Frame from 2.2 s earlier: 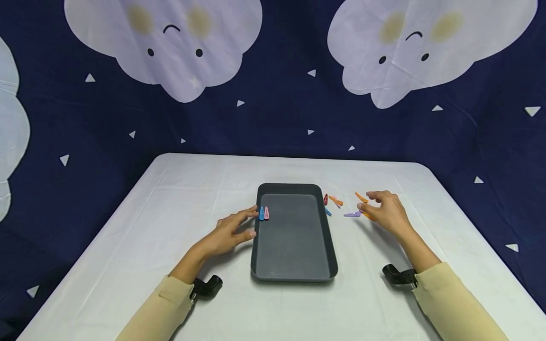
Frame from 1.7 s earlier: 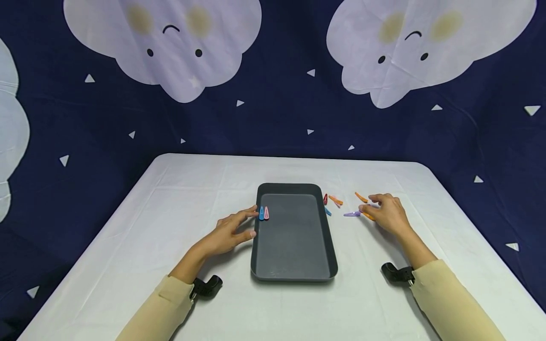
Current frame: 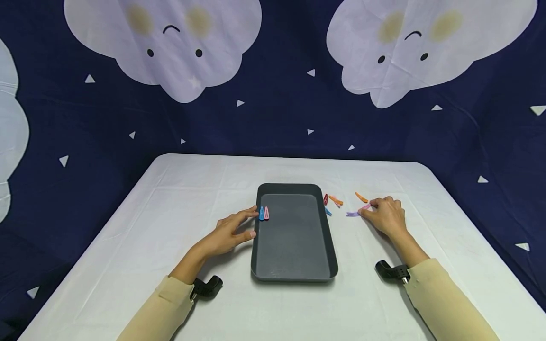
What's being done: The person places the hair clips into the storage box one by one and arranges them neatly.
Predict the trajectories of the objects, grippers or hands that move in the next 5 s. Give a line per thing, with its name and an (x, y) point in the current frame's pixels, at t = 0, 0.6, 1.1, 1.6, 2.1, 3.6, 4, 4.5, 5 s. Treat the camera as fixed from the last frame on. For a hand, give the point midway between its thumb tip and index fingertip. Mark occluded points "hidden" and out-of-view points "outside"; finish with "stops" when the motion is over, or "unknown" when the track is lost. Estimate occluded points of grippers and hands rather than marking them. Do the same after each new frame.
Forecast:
bright pink hair clip: (366, 207) (366, 206) (363, 203) (353, 198) (339, 194) (294, 191) (284, 192) (278, 196) (275, 201)
right hand: (368, 207) (369, 206) (365, 202) (356, 197) (341, 194) (293, 190) (283, 192) (277, 195) (274, 200)

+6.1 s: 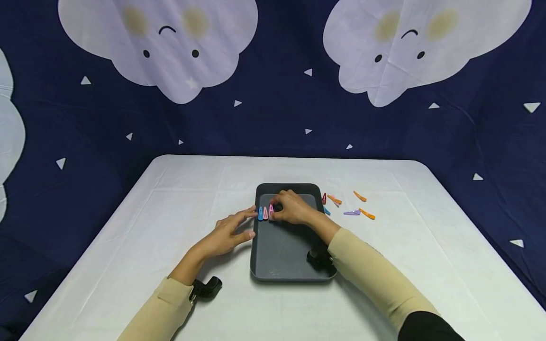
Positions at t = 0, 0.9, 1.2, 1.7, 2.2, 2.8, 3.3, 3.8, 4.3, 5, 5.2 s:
right hand: (271, 211) (270, 214) (270, 214) (269, 214) (269, 213) (274, 207) (283, 196) (306, 190) (326, 193) (345, 205) (347, 207)

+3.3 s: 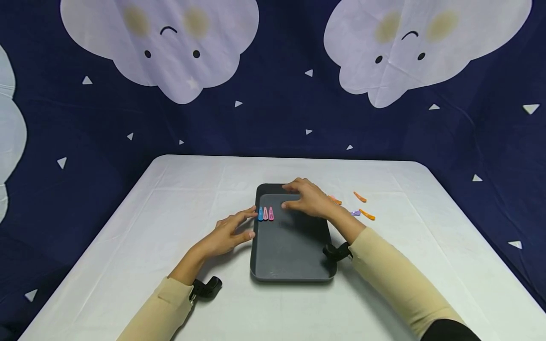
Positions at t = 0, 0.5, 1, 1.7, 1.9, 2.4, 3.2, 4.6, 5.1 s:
right hand: (283, 197) (307, 190) (326, 193) (345, 206) (347, 208) (349, 212) stops

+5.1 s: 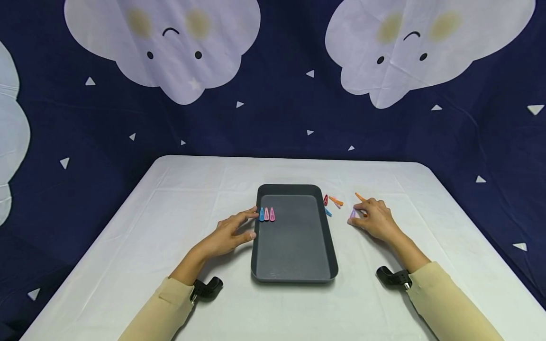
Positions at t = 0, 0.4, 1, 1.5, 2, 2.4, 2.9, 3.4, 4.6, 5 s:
purple hair clip: (353, 214) (353, 214) (352, 211) (348, 206) (336, 199) (323, 193) (305, 192) (290, 193) (277, 207) (277, 211)
right hand: (354, 214) (353, 214) (353, 211) (349, 206) (336, 199) (323, 194) (304, 192) (288, 193) (276, 207) (275, 210)

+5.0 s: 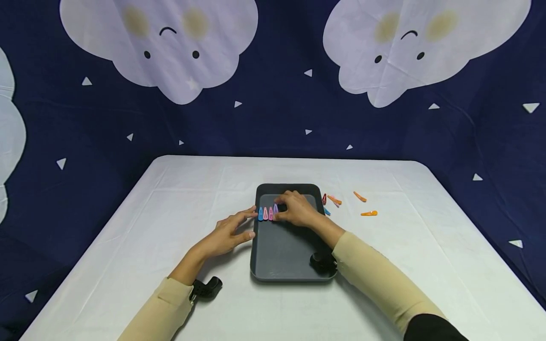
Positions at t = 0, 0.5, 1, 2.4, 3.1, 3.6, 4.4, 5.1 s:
right hand: (274, 210) (275, 213) (275, 214) (275, 208) (289, 190) (317, 184) (358, 186) (368, 191)

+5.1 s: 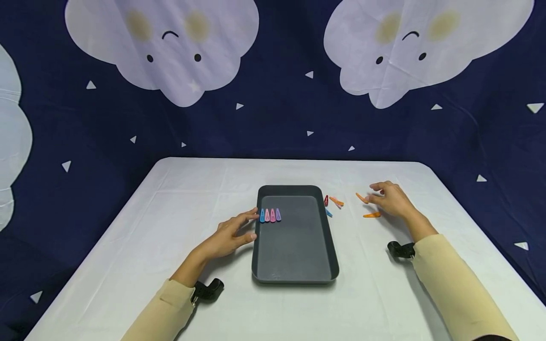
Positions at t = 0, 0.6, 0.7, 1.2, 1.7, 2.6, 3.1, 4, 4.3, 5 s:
light orange hair clip: (363, 198) (363, 198) (363, 199) (361, 198) (361, 199) (361, 197) (350, 188) (319, 185) (303, 185) (285, 194)
right hand: (370, 192) (375, 195) (375, 195) (369, 197) (364, 196) (362, 194) (351, 188) (318, 185) (303, 186) (284, 194)

